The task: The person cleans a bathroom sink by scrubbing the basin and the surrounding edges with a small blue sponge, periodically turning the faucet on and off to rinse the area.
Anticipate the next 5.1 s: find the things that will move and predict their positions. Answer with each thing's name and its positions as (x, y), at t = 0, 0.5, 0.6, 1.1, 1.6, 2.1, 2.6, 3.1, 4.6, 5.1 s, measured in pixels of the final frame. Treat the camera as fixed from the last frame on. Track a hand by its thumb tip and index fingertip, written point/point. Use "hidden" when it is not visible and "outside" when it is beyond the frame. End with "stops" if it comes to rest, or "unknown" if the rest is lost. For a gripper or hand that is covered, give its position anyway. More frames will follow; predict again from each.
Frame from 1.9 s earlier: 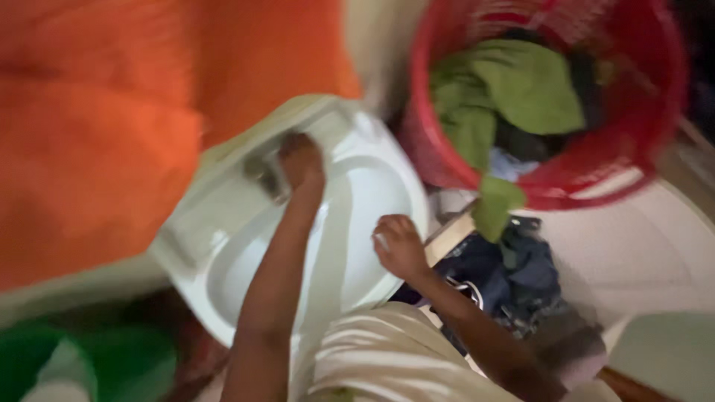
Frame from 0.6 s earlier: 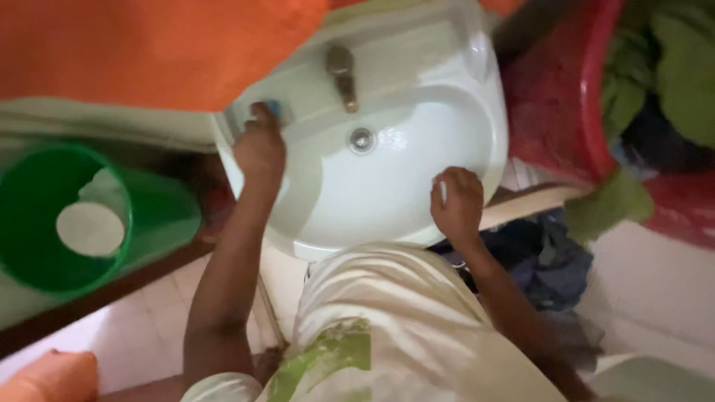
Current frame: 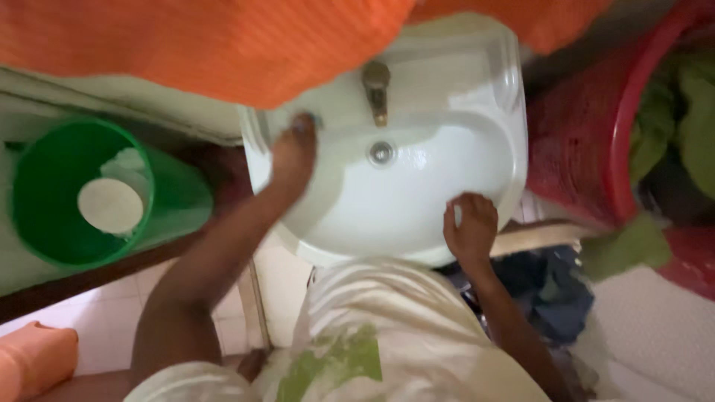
small blue scrub brush: (304, 124) hidden hidden hidden hidden (304, 118) (279, 101) hidden hidden (368, 100)
left hand: (288, 116)/(285, 111) (306, 109)/(309, 112) (311, 113)/(313, 114) (292, 124)/(294, 120) (298, 117)/(295, 113) (297, 123)/(295, 123) (287, 113)/(279, 109) (317, 117)/(311, 114) (371, 91)/(367, 90) (362, 114)/(360, 100)

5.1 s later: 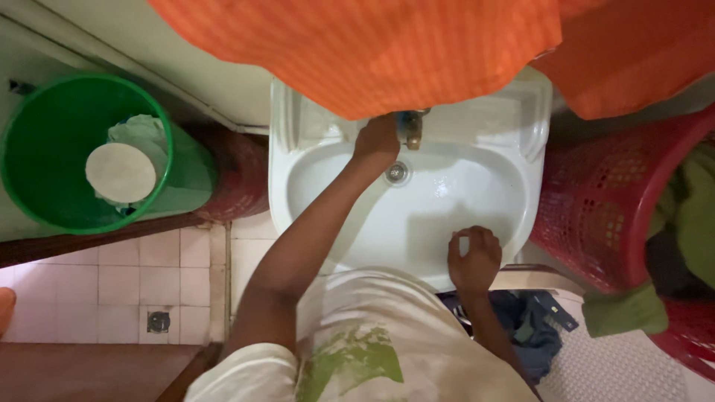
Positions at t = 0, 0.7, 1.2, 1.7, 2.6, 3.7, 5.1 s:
small blue scrub brush: (400, 121) (355, 112) (324, 106) (357, 123) (338, 93) (328, 97) (352, 120)
left hand: (392, 131)/(392, 118) (367, 126)/(369, 121) (323, 129)/(318, 125) (343, 131)/(337, 130) (340, 129)/(333, 123) (339, 135)/(334, 129) (356, 144)/(349, 138)

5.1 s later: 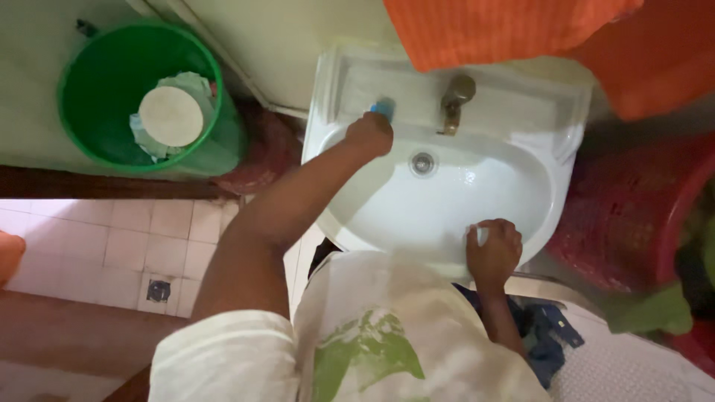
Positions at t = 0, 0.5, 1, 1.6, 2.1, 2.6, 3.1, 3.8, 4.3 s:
small blue scrub brush: (381, 109) (385, 97) (374, 114) (374, 109) (379, 104) (370, 108) (347, 117) (414, 174) (413, 112)
left hand: (381, 133)/(375, 127) (388, 124)/(378, 113) (368, 142)/(357, 132) (380, 139)/(365, 125) (389, 115)/(377, 115) (371, 116)/(365, 138) (341, 142)/(336, 144) (391, 205)/(390, 191) (351, 158)/(336, 131)
right hand: (471, 230)/(480, 227) (469, 228)/(478, 225) (470, 225)/(480, 223) (466, 226)/(476, 223) (467, 228)/(476, 225) (468, 231)/(478, 228) (468, 231)/(480, 228) (407, 175)/(409, 174) (425, 134)/(436, 101)

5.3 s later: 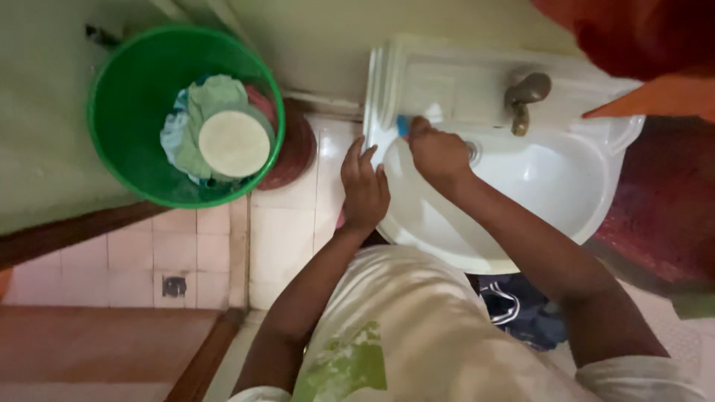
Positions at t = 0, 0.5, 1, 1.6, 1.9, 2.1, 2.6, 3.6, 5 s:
small blue scrub brush: (406, 126) (409, 123) (415, 109) (389, 139) (387, 141) (382, 191) (379, 207) (480, 279) (461, 280)
left hand: (381, 171)/(373, 149) (377, 169)/(361, 145) (375, 169)/(359, 146) (369, 172)/(357, 147) (361, 174)/(354, 148) (357, 172)/(351, 150) (343, 192)/(343, 175) (386, 262)/(366, 241) (413, 279)/(391, 237)
right hand: (410, 142)/(425, 135) (411, 143)/(415, 135) (418, 124)/(432, 115) (408, 160)/(406, 141) (407, 163)/(410, 149) (401, 198)/(404, 185) (398, 218)/(404, 207) (482, 289)/(499, 290) (462, 290)/(474, 293)

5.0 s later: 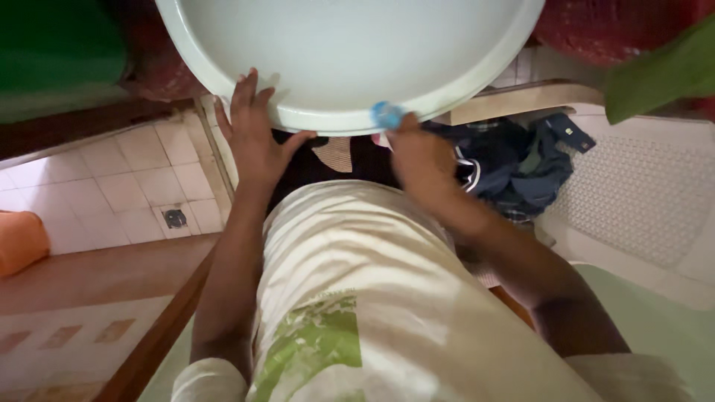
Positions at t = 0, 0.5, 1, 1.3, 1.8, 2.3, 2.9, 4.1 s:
small blue scrub brush: (387, 115) (495, 73) outside outside outside outside outside hidden
left hand: (317, 130)/(268, 87) (313, 133)/(218, 81) (302, 127)/(199, 90) (298, 124)/(207, 86) (302, 127)/(255, 67) (296, 114)/(250, 61) (312, 117)/(214, 35) (289, 104)/(232, 63)
right hand: (388, 127)/(409, 126) (492, 88)/(516, 94) outside outside outside outside outside outside

